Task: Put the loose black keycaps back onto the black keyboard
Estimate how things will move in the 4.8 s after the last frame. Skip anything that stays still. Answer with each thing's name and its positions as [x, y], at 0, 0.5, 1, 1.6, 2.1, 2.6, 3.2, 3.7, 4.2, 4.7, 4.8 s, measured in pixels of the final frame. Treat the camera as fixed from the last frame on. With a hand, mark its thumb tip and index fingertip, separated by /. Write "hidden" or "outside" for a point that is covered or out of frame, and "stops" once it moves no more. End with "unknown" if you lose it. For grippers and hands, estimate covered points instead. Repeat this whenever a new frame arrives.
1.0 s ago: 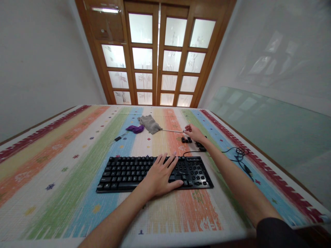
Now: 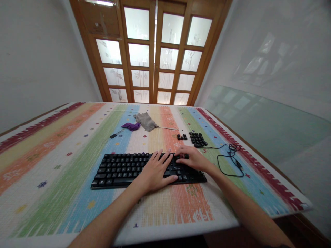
black keycap: [178, 137] [178, 137] [178, 137] [178, 137] [178, 137] [178, 137] [178, 137] [179, 136] [177, 141] [173, 157] [172, 157]
right hand: [176, 161]/[174, 158] [176, 161]/[172, 161] [174, 162]/[170, 158] [176, 160]/[173, 159] [175, 159]/[177, 164] [175, 160]/[176, 164] [180, 140]/[177, 135] [178, 140]/[177, 138] [177, 144]/[177, 139] [174, 166]/[172, 160] [174, 165]/[172, 159]

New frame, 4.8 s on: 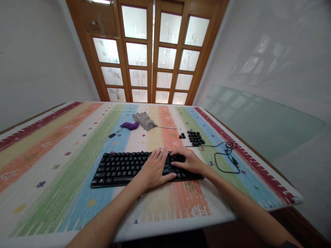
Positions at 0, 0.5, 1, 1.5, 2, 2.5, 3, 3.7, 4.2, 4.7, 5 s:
left hand: [176, 176]/[171, 150] [176, 176]/[171, 151] [175, 175]/[172, 157] [175, 175]/[172, 156] [178, 178]/[172, 157] [179, 183]/[173, 158] [176, 176]/[173, 155] [174, 174]/[173, 156] [174, 175]/[174, 159] [176, 177]/[175, 162] [177, 179]/[174, 163]
right hand: [172, 163]/[171, 157] [171, 163]/[167, 158] [172, 162]/[168, 161] [172, 162]/[169, 162] [178, 158]/[177, 157] [174, 164]/[173, 163] [173, 162]/[171, 163] stops

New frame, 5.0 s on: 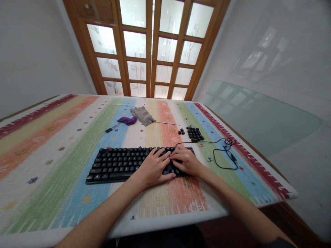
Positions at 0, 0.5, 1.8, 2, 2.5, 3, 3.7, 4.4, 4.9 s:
black keycap: [179, 132] [179, 132] [175, 156] [175, 156] [175, 156] [174, 156] hidden hidden hidden
left hand: [175, 176]/[173, 159] [174, 175]/[171, 158] [175, 177]/[174, 156] [173, 177]/[173, 156] [170, 177]/[172, 157] [171, 178]/[174, 158] [173, 180]/[174, 157] [176, 181]/[175, 155] [178, 168]/[176, 151]
right hand: [172, 159]/[168, 161] [182, 136]/[179, 136] [176, 159]/[176, 159] [176, 160]/[174, 160] [176, 158]/[174, 159] [176, 158]/[173, 160] [176, 160]/[172, 162] [176, 162]/[173, 163] [186, 139]/[183, 139]

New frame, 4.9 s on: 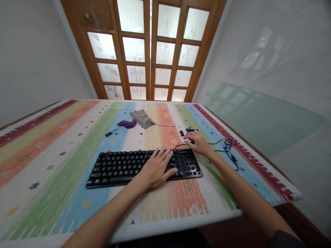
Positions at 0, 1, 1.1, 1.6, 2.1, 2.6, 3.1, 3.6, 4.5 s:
black keycap: [182, 134] [181, 138] [181, 146] [180, 157] hidden hidden hidden hidden hidden
black keycap: [181, 132] [181, 132] [181, 132] [181, 132] [181, 132] [181, 132] [181, 131] [181, 135] [176, 153]
left hand: [178, 170]/[175, 153] [177, 173]/[173, 153] [178, 173]/[175, 154] [178, 174]/[176, 159] [178, 174]/[178, 160] [178, 174]/[177, 158] [176, 171]/[176, 157] [177, 172]/[175, 158] [176, 171]/[176, 156]
right hand: [185, 141]/[183, 141] [182, 140]/[182, 140] [182, 147]/[181, 146] [179, 161]/[179, 163] [178, 162]/[178, 167] [180, 149]/[181, 153] [183, 133]/[180, 133] [183, 136]/[181, 135] [179, 156]/[176, 159]

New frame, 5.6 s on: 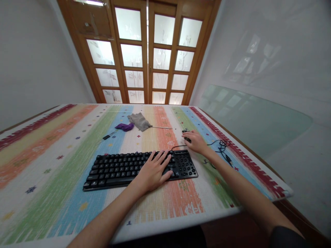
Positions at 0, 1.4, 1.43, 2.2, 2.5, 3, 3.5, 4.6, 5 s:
black keycap: hidden [184, 129] [184, 129] [177, 139] [174, 150] [175, 152] [175, 152] [175, 154] hidden
left hand: [172, 172]/[172, 157] [173, 173]/[172, 157] [173, 173]/[172, 157] [172, 172]/[172, 157] [172, 173]/[172, 157] [172, 173]/[172, 157] [172, 164]/[173, 153] stops
right hand: [185, 140]/[181, 138] [184, 131]/[183, 131] [184, 131]/[183, 131] [176, 141]/[175, 141] [177, 153]/[175, 152] [179, 156]/[174, 154] [177, 157]/[174, 154] [178, 156]/[175, 160] [177, 156]/[174, 158]

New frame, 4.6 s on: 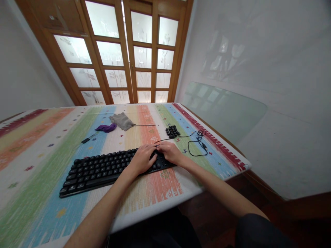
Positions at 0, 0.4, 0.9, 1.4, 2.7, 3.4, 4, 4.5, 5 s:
black keycap: hidden hidden hidden hidden [166, 126] [165, 123] [162, 143] [161, 148] [161, 148]
right hand: [160, 149]/[157, 153] [159, 150]/[157, 152] [162, 152]/[158, 152] [168, 140]/[163, 139] [168, 127]/[164, 128] [165, 125]/[163, 124] [160, 146]/[162, 143] [160, 150]/[161, 150] [163, 149]/[161, 148]

